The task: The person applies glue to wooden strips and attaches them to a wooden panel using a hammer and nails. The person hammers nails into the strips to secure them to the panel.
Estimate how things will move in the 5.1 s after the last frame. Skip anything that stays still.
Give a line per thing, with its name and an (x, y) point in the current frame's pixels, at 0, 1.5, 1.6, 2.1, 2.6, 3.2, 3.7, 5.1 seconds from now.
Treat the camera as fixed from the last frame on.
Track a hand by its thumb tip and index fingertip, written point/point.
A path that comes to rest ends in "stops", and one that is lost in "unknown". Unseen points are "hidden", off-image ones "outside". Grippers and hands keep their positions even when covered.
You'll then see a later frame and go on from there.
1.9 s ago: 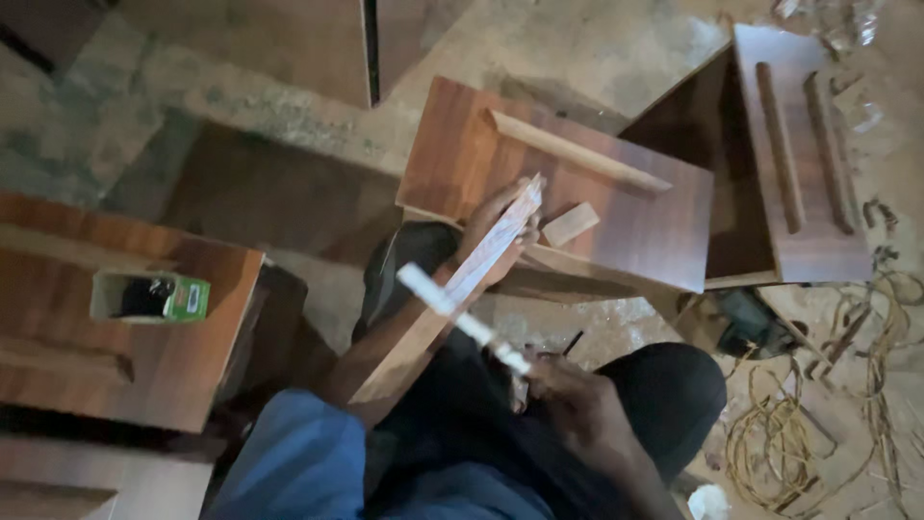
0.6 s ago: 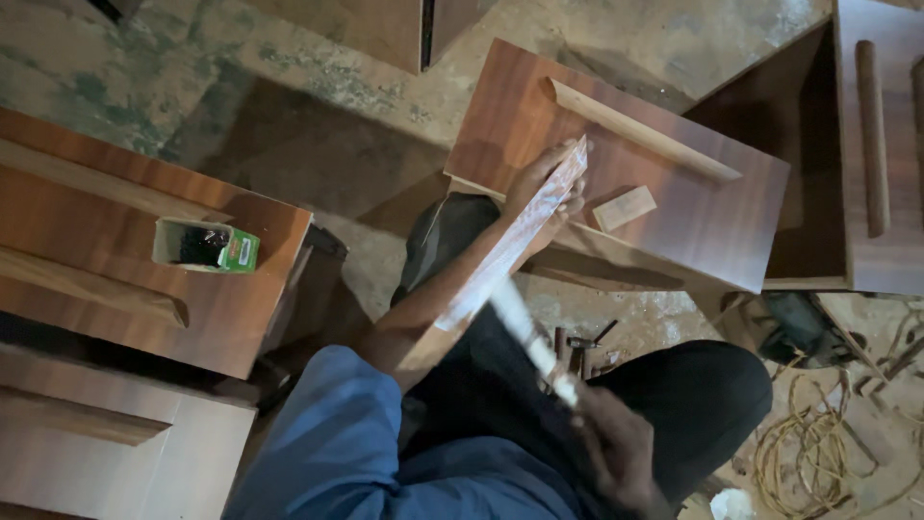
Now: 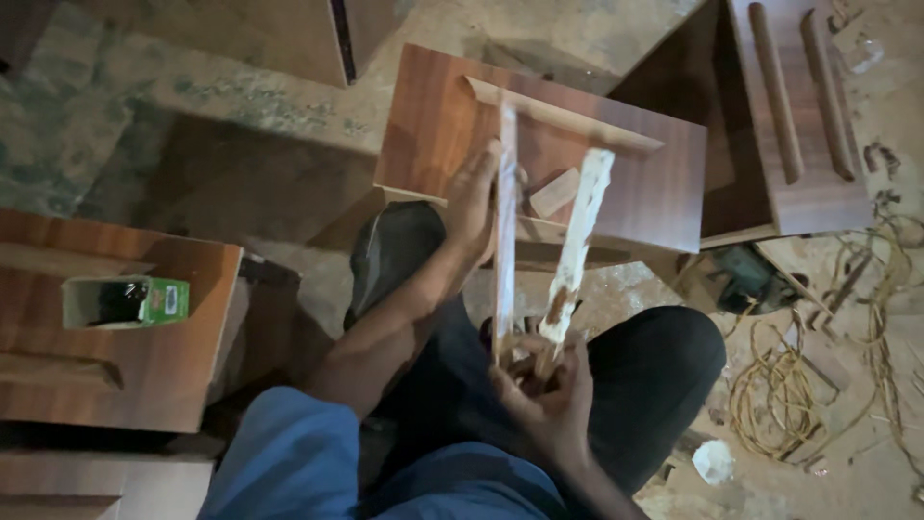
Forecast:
light wooden strip with angled ends: (505, 238) (487, 220) (490, 222) (486, 221) (487, 229) (333, 209) (495, 192) (572, 190)
glue-coated spreading stick: (566, 289) (488, 337) (472, 364) (516, 316) (430, 395) (716, 394) (694, 516) (712, 501)
small rectangular wooden block: (554, 194) (554, 194) (554, 194) (554, 194) (554, 194) (554, 194) (554, 194) (622, 231)
left hand: (492, 150)/(509, 156) (511, 162)/(524, 178) (511, 165)/(524, 181) (513, 167)/(525, 181) (512, 168)/(520, 183) (483, 180)/(488, 193) (491, 171)/(498, 175) (589, 200)/(607, 190)
right hand: (495, 371)/(527, 336) (541, 387)/(525, 361) (523, 403)/(506, 373) (554, 384)/(543, 347) (494, 432)/(471, 398) (706, 409)/(700, 403) outside/(685, 512) (618, 262)/(611, 235)

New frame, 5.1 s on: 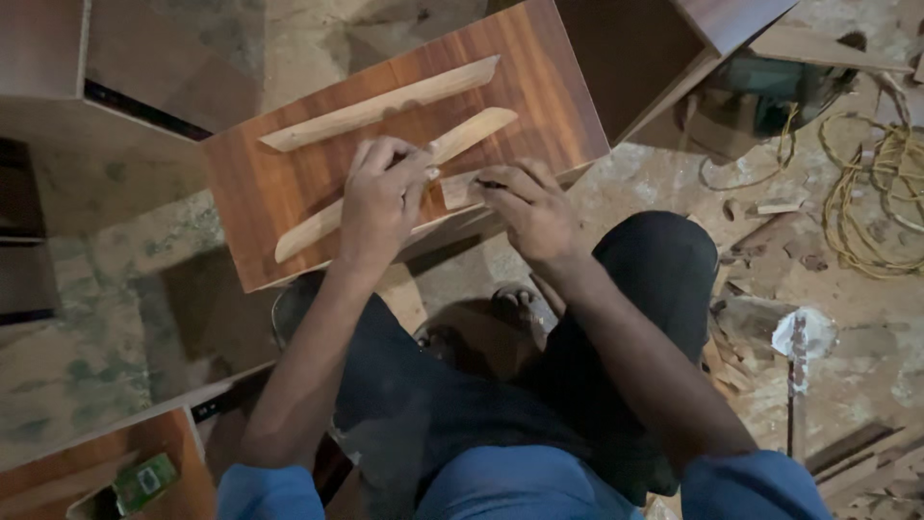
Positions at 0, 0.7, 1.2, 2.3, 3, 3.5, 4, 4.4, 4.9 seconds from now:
left hand: (423, 174)/(430, 153) (439, 170)/(440, 148) (434, 179)/(442, 158) (425, 193)/(453, 158) (426, 187)/(449, 162) (428, 198)/(451, 165) (430, 200)/(451, 168) (428, 197)/(445, 172) (451, 204)/(460, 166)
right hand: (510, 207)/(478, 189) (502, 208)/(486, 188) (503, 216)/(491, 182) (508, 216)/(490, 183) (508, 201)/(498, 184) (513, 203)/(494, 186) (517, 203)/(494, 192) (488, 203)/(481, 200) (501, 202)/(484, 191)

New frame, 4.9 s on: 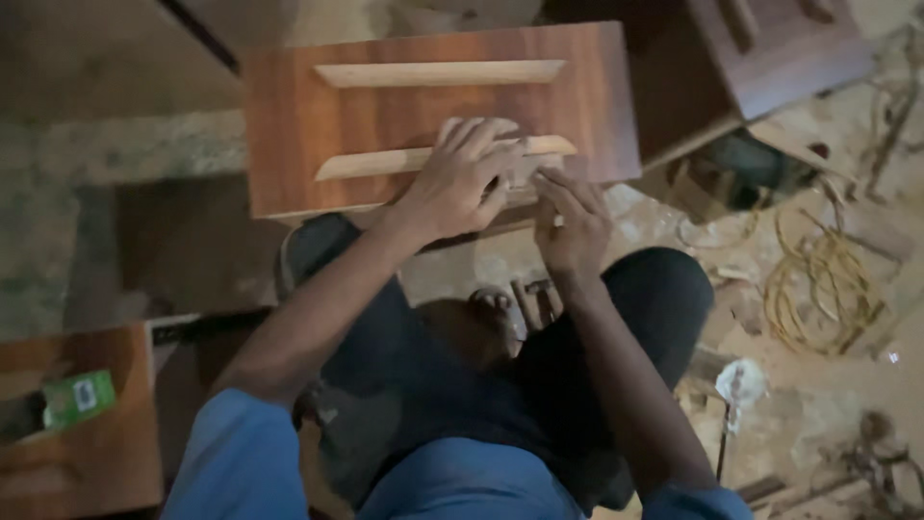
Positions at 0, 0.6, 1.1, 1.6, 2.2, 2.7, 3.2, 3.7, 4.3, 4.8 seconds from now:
light wooden strip with angled ends: (445, 157) (461, 164) (463, 164) (467, 162) (458, 170) (452, 163) (441, 178) stops
small rectangular wooden block: (531, 170) (550, 172) (551, 171) (555, 171) (542, 174) (542, 174) (531, 180) (533, 180) (521, 185) (533, 182)
wooden-handled hammer: (547, 309) hidden hidden hidden hidden (668, 223) (642, 218) (629, 218) (638, 223) (651, 230)
left hand: (503, 185)/(523, 150) (527, 199)/(534, 167) (529, 201)/(539, 167) (533, 199)/(541, 165) (537, 195)/(542, 176) (548, 186)/(543, 167) (536, 196)/(541, 176) (535, 198)/(538, 175) (536, 192)/(541, 175) (551, 200)/(541, 170)
right hand: (551, 193)/(539, 179) (752, 294)/(754, 272) (589, 340)/(588, 330) (580, 321)/(586, 312) (649, 344)/(668, 338) (696, 292)/(703, 258) (676, 280)/(692, 244) (658, 279)/(671, 241) (660, 283)/(671, 248) (658, 299)/(672, 273)

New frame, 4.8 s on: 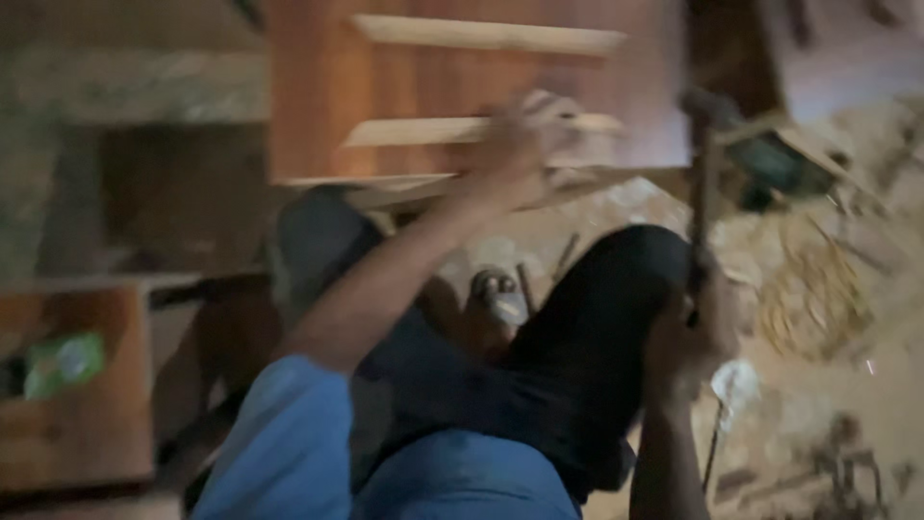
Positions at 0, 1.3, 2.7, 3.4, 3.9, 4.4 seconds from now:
light wooden strip with angled ends: (482, 130) (506, 123) (543, 145) stops
small rectangular wooden block: (580, 150) (598, 141) (622, 163) stops
wooden-handled hammer: (700, 217) (712, 212) hidden (762, 227) (739, 238) (738, 231)
bunch of small nails: hidden hidden hidden (61, 248) (504, 98) (518, 93)
left hand: (590, 174)/(583, 141) (579, 159)/(587, 134) (120, 300)/(113, 309) (79, 247)/(81, 251) (508, 86)/(509, 88) (511, 79)/(511, 75)
right hand: (685, 290)/(705, 265) (704, 279)/(742, 257) (656, 244)/(674, 228) (730, 303)/(746, 286) (718, 300)/(743, 279) (719, 294)/(742, 275)

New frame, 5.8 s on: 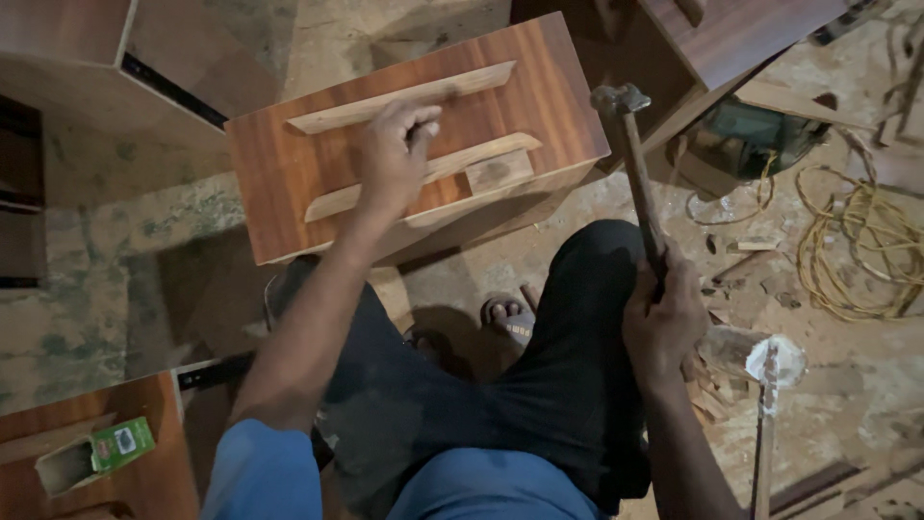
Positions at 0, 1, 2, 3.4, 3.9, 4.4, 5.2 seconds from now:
light wooden strip with angled ends: (423, 173) (423, 173) (402, 167) (418, 160) (428, 158) (424, 153) (403, 167)
small rectangular wooden block: (500, 172) (500, 172) (500, 172) (506, 151) (508, 153) (507, 148) (504, 167)
wooden-handled hammer: (642, 202) (657, 194) (589, 187) (619, 184) (617, 180) (606, 179) (619, 208)
left hand: (431, 126)/(435, 112) (503, 129)/(500, 117) (501, 137)/(489, 104) (503, 167)/(500, 134) (502, 178)/(499, 145) (504, 177)/(501, 145) (524, 192)/(523, 152)
right hand: (646, 261)/(664, 238) (652, 274)/(663, 245) (623, 262)/(635, 216) (633, 267)/(651, 224) (633, 261)/(650, 221) (630, 264)/(646, 220) (649, 277)/(656, 244)

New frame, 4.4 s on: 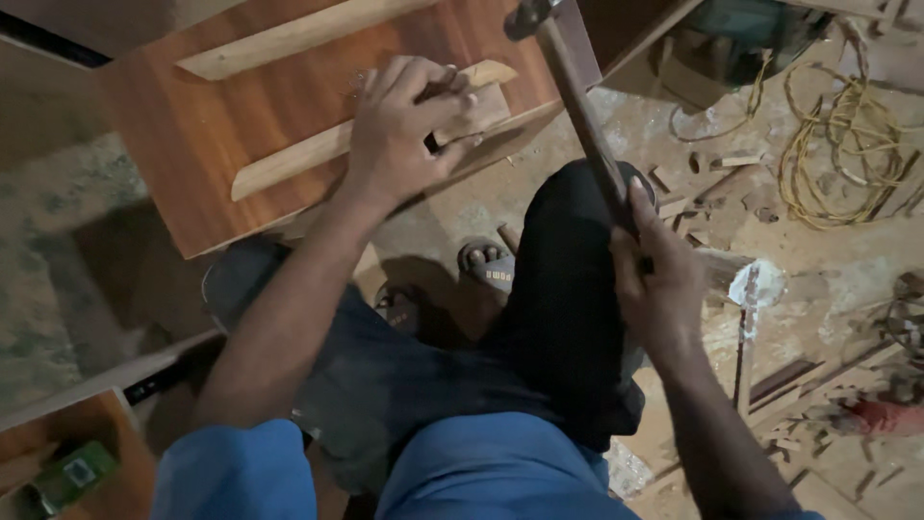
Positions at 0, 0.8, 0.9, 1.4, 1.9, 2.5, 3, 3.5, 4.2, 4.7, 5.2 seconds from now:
light wooden strip with angled ends: (370, 130) (379, 130) (386, 129) (371, 153) (375, 143) (378, 143) (379, 142) (373, 142) (375, 137) (380, 130) (376, 127)
small rectangular wooden block: (475, 113) (498, 121) (501, 119) (484, 125) (486, 124) (486, 121) (487, 120) (483, 118) (485, 114) (485, 106) (480, 103)
wooden-handled hammer: (592, 137) (608, 173) (610, 161) (605, 154) (584, 148) (716, 118) (633, 159) (570, 144) (601, 131) (621, 129) (653, 138)
left hand: (470, 141)/(465, 103) (495, 155)/(491, 106) (492, 153)/(490, 105) (485, 159)/(470, 127) (480, 154)/(469, 124) (481, 153)/(470, 123) (481, 153)/(472, 123) (475, 146)/(468, 118) (480, 138)/(471, 109) (480, 139)/(471, 106) (479, 132)/(469, 96)
right hand: (621, 237)/(639, 186) (643, 252)/(651, 214) (647, 246)/(649, 204) (651, 253)/(660, 205) (642, 242)/(643, 190) (696, 226)/(712, 175) (638, 231)/(638, 181) (624, 228)/(627, 190) (641, 219)/(650, 182) (636, 225)/(647, 178) (640, 228)/(670, 193)

